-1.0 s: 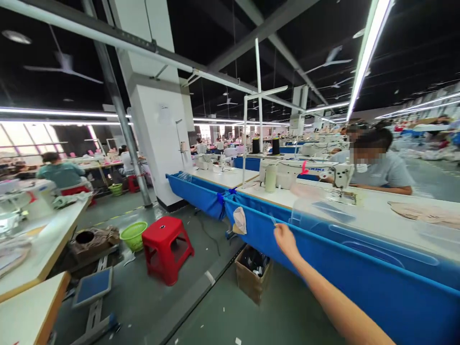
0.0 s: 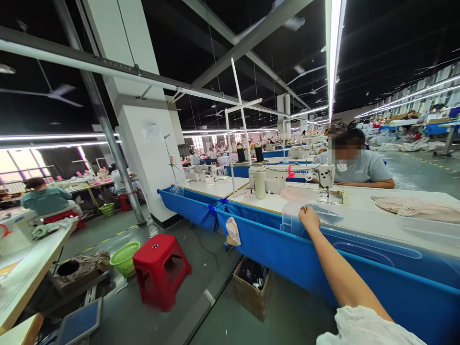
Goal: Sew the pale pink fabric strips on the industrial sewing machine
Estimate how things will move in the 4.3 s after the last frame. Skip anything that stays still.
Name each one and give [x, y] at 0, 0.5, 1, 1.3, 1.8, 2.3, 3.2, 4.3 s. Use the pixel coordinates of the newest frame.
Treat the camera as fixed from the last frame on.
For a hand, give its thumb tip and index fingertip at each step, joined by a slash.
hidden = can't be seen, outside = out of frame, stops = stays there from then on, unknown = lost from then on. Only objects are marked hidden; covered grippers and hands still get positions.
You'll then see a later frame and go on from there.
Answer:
right hand: [295, 208]/[298, 209] [231, 256]/[229, 254] unknown

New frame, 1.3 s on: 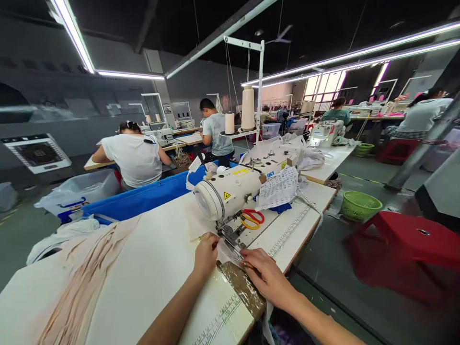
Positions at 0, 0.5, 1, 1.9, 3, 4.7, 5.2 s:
wooden-handled awl: [248, 264] [245, 263] [241, 256] [235, 246] [236, 245] hidden hidden
pale pink fabric piece: [229, 254] [224, 251] [225, 256] [228, 255] [230, 256] [246, 261] [247, 262]
left hand: [221, 239]/[223, 245] [221, 241]/[222, 244] [223, 238]/[224, 242] [223, 237]/[222, 243] [222, 236]/[220, 243] [228, 256]/[232, 243] [223, 253]/[229, 240]
right hand: [248, 265]/[243, 271] [240, 264]/[233, 270] unknown

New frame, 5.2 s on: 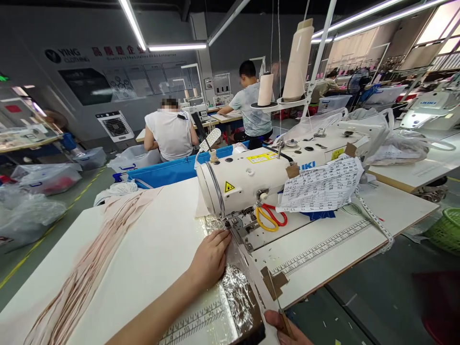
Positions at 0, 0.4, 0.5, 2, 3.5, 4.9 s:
wooden-handled awl: hidden hidden [278, 293] [254, 262] [246, 251] [241, 246]
pale pink fabric piece: [248, 268] [255, 278] [255, 282] [242, 288] [228, 259] [227, 255]
left hand: [222, 249]/[233, 235] [224, 245]/[234, 235] [223, 243]/[234, 235] [222, 243]/[235, 239] [222, 232]/[227, 233] [223, 231]/[228, 233]

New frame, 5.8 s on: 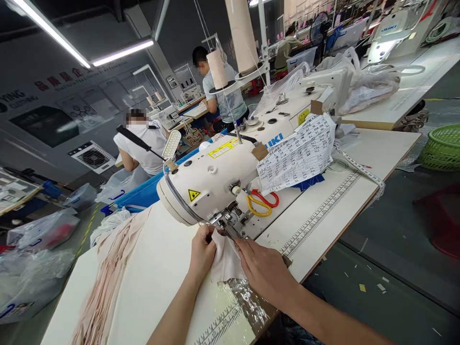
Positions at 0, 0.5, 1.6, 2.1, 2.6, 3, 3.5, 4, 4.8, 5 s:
wooden-handled awl: [236, 241] [240, 244] [327, 316] [303, 316] [309, 313] [303, 309] [292, 300] [277, 291] [256, 273] [258, 279]
pale pink fabric piece: [226, 259] [228, 265] [257, 294] [257, 293] [266, 308] [257, 290] [255, 288] [253, 287] [238, 273] [235, 274]
left hand: [219, 233]/[219, 235] [218, 237]/[226, 236] [232, 256]/[231, 239] [232, 257]/[231, 239] [229, 257]/[232, 239] [228, 254]/[230, 236] [232, 258]/[231, 238] [234, 262]/[234, 242] [221, 250]/[225, 236] [216, 246]/[221, 234]
right hand: [245, 255]/[236, 242] [251, 257]/[242, 244] [318, 319]/[314, 321] [297, 311]/[294, 312] [295, 310]/[294, 308] [288, 306]/[286, 305] [279, 299]/[270, 288] [270, 288]/[260, 283] [254, 273]/[248, 269] [254, 279]/[248, 276]

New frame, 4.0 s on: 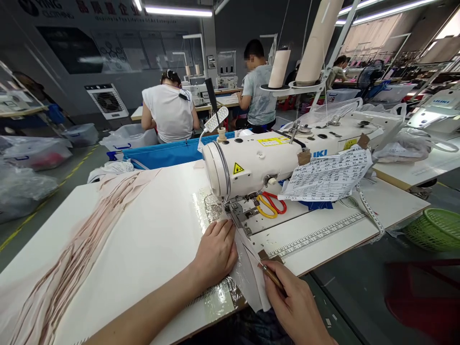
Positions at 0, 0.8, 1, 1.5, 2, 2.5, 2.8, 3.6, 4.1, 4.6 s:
wooden-handled awl: [272, 277] [255, 258] [255, 263] [264, 270] [279, 270] [280, 269] [280, 269] [257, 265] [235, 251] [228, 241]
pale pink fabric piece: [248, 268] [235, 253] [232, 252] [236, 244] [216, 214] [214, 213] [213, 212] [209, 202] [207, 199] [207, 197]
pale pink elastic strip: hidden hidden hidden [255, 257] [260, 274] [260, 275] [260, 276] [241, 252] hidden hidden
left hand: [234, 242]/[238, 227] [224, 229]/[230, 219] [220, 225]/[226, 216] [238, 245]/[237, 228] [235, 246]/[236, 228] [237, 248]/[237, 229] [238, 249]/[237, 228] [230, 236]/[231, 222] [224, 235]/[232, 222] [223, 230]/[229, 219]
right hand: [267, 273]/[258, 266] [253, 257]/[247, 253] [253, 262]/[246, 259] [261, 269]/[254, 265] [268, 265]/[264, 264] [268, 265]/[266, 263] [269, 266]/[267, 262] [249, 261]/[243, 252] [233, 248]/[227, 242] [232, 245]/[226, 238]

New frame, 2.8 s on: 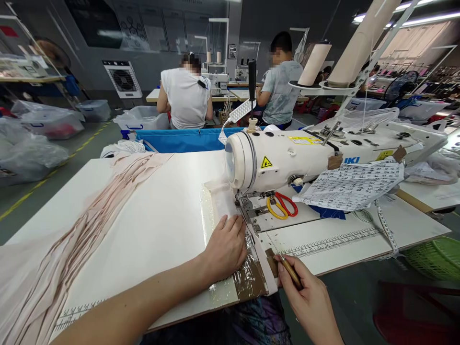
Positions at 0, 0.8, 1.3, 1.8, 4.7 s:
wooden-handled awl: [289, 269] [269, 262] [245, 245] [238, 234] [295, 258]
pale pink fabric piece: [224, 203] [219, 194] [218, 190] [218, 188] [220, 192]
pale pink elastic strip: [267, 272] [252, 246] hidden hidden [277, 289]
left hand: [246, 243]/[247, 223] [240, 229]/[241, 216] [233, 228]/[242, 217] [232, 223]/[239, 212] unknown
right hand: [279, 265]/[274, 260] [260, 257]/[254, 247] [244, 241]/[237, 235] [242, 239]/[235, 231] [293, 267]/[285, 247]

